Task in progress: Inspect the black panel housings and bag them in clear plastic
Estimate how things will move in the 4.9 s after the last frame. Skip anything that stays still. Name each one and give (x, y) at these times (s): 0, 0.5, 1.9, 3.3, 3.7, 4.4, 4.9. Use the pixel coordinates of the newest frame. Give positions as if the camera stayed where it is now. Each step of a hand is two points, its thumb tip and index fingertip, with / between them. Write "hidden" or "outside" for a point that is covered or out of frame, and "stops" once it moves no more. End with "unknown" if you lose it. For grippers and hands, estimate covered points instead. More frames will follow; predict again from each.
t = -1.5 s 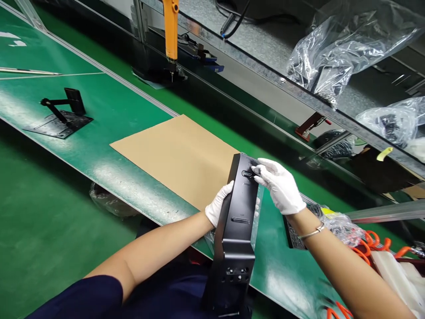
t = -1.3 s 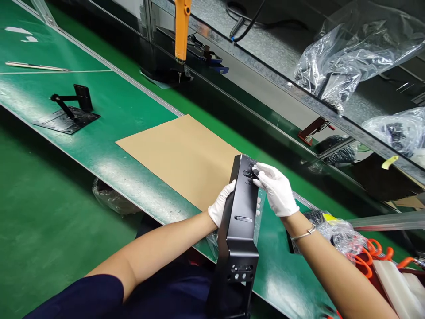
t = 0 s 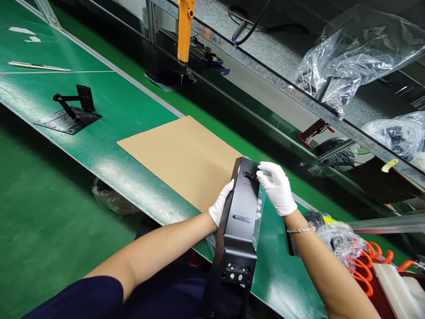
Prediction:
small black slider cap: (250, 175) (252, 177) (253, 180) (255, 184) stops
left hand: (234, 180)/(259, 196) (236, 180)/(260, 195) (238, 185)/(262, 199) (237, 186)/(255, 195) (240, 188)/(256, 197) stops
right hand: (258, 173)/(257, 168) (260, 171)/(263, 164) (275, 194)/(272, 185) (255, 232)/(249, 214) (242, 243)/(246, 209) (238, 228)/(247, 208) (238, 228)/(248, 208)

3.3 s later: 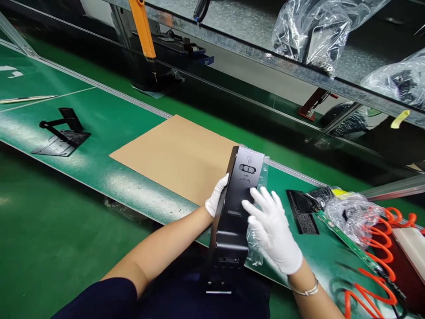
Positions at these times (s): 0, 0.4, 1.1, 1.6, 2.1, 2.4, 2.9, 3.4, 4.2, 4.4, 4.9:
right hand: (251, 217)/(245, 200) (238, 230)/(241, 196) (233, 216)/(241, 194) (234, 215)/(242, 195) (221, 194)/(226, 171) (222, 172)/(230, 149) (219, 166)/(231, 143) (225, 162)/(238, 143) (251, 166)/(252, 160) (254, 167)/(252, 161) (264, 174)/(248, 171)

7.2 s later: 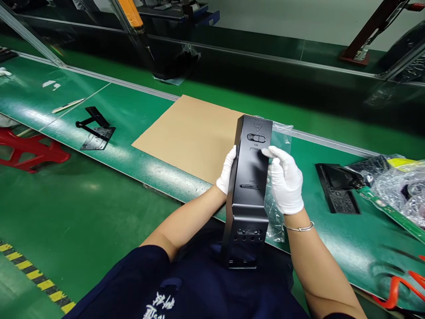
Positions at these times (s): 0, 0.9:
left hand: (237, 147)/(257, 146) (232, 146)/(269, 154)
right hand: (273, 162)/(268, 148) (300, 183)/(293, 176)

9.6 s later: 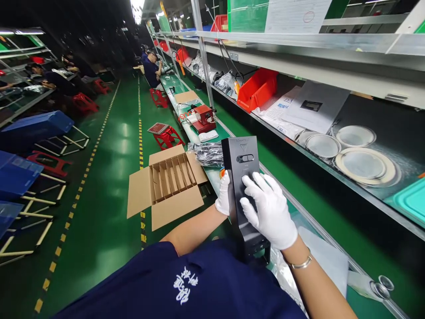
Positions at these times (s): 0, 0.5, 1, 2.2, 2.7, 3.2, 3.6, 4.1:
black panel housing: (242, 197) (236, 196) (239, 198) (244, 203) (244, 208) (236, 201) (228, 194) (230, 194)
small black slider cap: (246, 159) (240, 159) (239, 156) hidden hidden hidden (223, 146) (225, 147)
right hand: (246, 197)/(248, 190) (239, 199)/(239, 191) (255, 191)/(254, 175) (219, 148)/(235, 116) (214, 151)/(228, 120) (211, 151)/(223, 121) (296, 172)/(305, 149) (270, 202)/(272, 189)

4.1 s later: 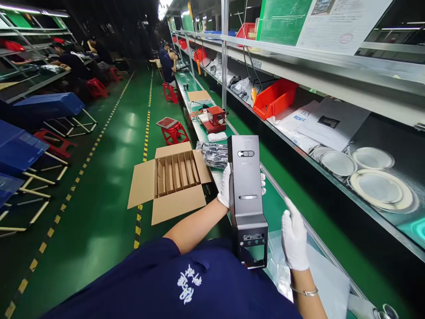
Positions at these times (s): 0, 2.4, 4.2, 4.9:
black panel housing: (248, 200) (224, 214) (7, 173) (73, 119)
small black slider cap: (247, 153) (201, 185) hidden hidden
left hand: (230, 161)/(259, 168) (170, 184)/(199, 174) outside (21, 107)/(46, 112)
right hand: (285, 214)/(285, 200) (257, 245)/(253, 244) (54, 157)/(73, 160) (100, 125)/(113, 126)

